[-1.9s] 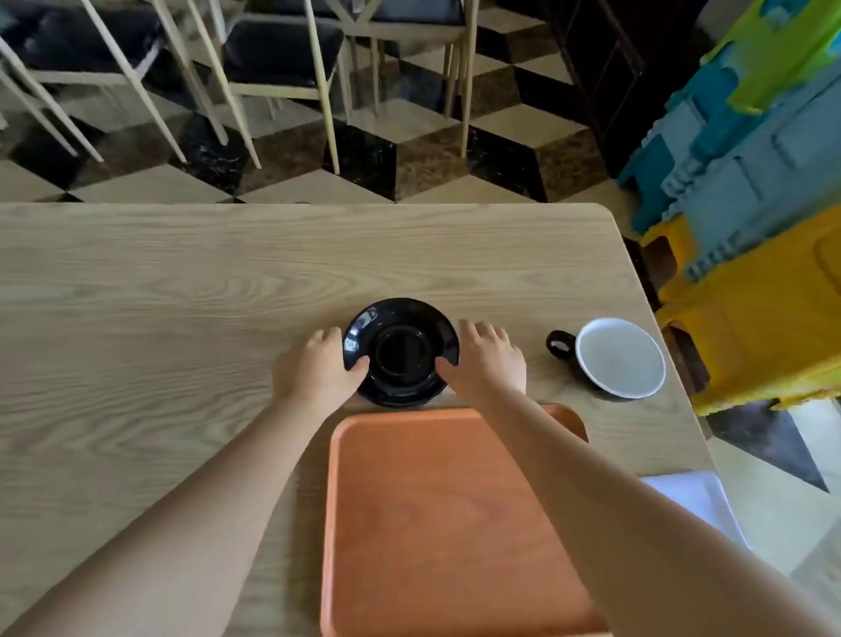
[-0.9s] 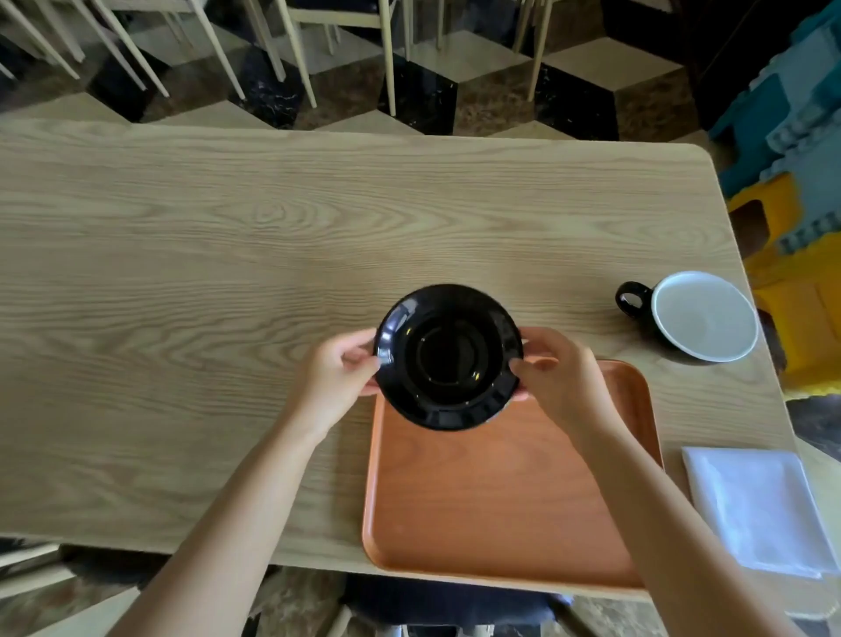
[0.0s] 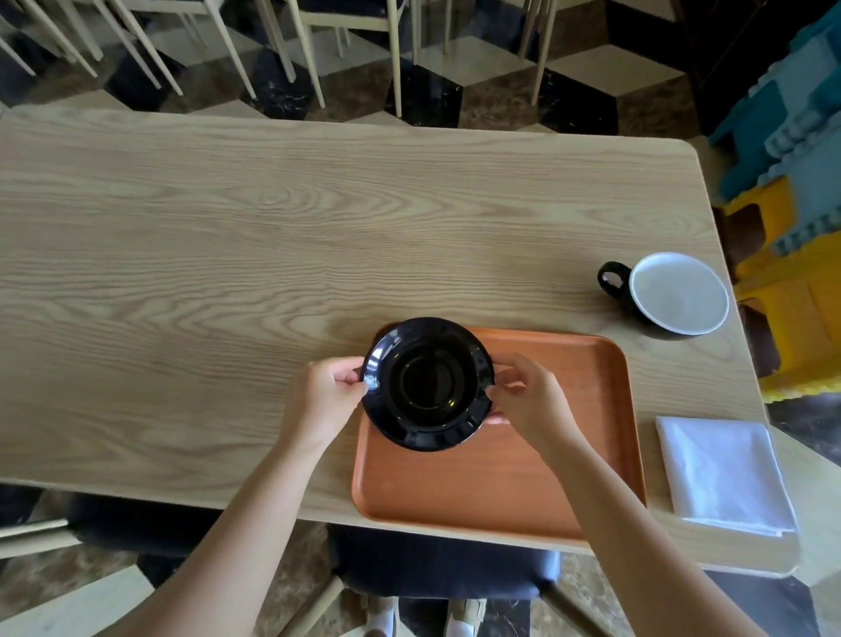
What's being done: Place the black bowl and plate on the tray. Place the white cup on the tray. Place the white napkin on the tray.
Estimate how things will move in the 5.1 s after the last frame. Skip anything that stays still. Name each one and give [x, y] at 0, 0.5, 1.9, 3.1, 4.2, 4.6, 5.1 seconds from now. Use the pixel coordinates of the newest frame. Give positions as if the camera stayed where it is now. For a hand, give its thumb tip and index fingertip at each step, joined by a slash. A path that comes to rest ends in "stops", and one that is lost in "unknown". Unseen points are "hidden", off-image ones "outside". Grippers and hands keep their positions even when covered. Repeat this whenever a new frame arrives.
black cup with white interior: [677, 294] [677, 294] [631, 314] [584, 357] stops
folded white napkin: [724, 474] [724, 474] [724, 474] [724, 474] [744, 484] [626, 474] [575, 474]
left hand: [365, 386]/[365, 357] [437, 361]/[428, 327] [581, 305]/[587, 280] [559, 368]/[537, 338] [687, 491]/[686, 460] [574, 500]/[571, 430] [530, 509]/[541, 462]
right hand: [493, 392]/[480, 361] [536, 371]/[532, 345] [691, 333]/[676, 285] [638, 385]/[636, 348] [799, 486]/[797, 487] [662, 502]/[672, 441] [606, 510]/[597, 450]

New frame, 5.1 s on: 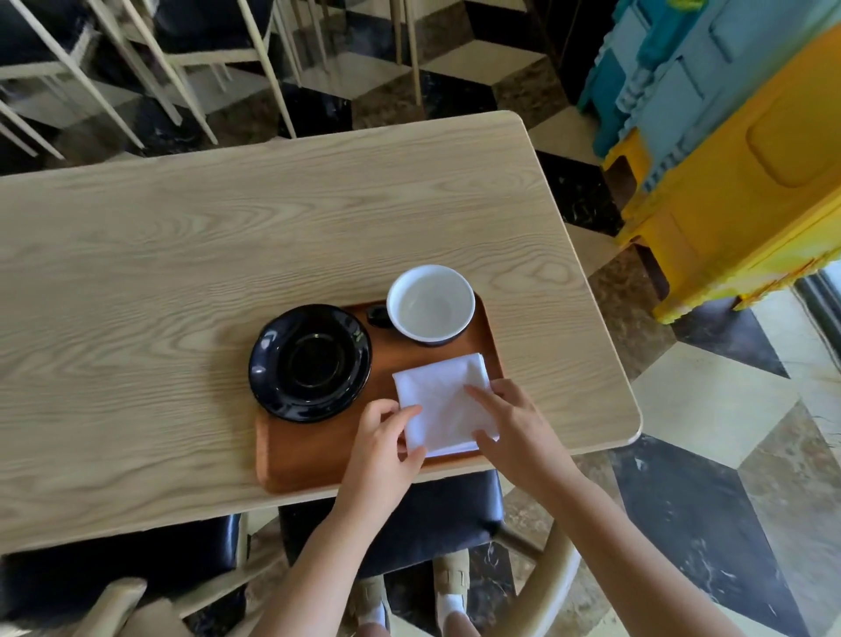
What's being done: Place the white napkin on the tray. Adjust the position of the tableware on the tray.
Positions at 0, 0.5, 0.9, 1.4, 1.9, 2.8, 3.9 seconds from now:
black saucer: [310, 363] [310, 363] [310, 363] [311, 362] [309, 386] stops
black cup with white interior: [431, 305] [431, 305] [431, 305] [431, 305] [431, 305] [431, 305] [413, 318]
left hand: [419, 446]/[421, 404] [439, 480]/[435, 426] [402, 458]/[391, 405] [312, 449]/[306, 412] [310, 485]/[303, 440] [375, 320]/[360, 299] [371, 320]/[363, 297]
right hand: [480, 428]/[465, 381] [478, 442]/[466, 407] [431, 423]/[423, 389] [359, 424]/[356, 391] [358, 450]/[353, 415] [457, 299]/[465, 266] [458, 312]/[444, 298]

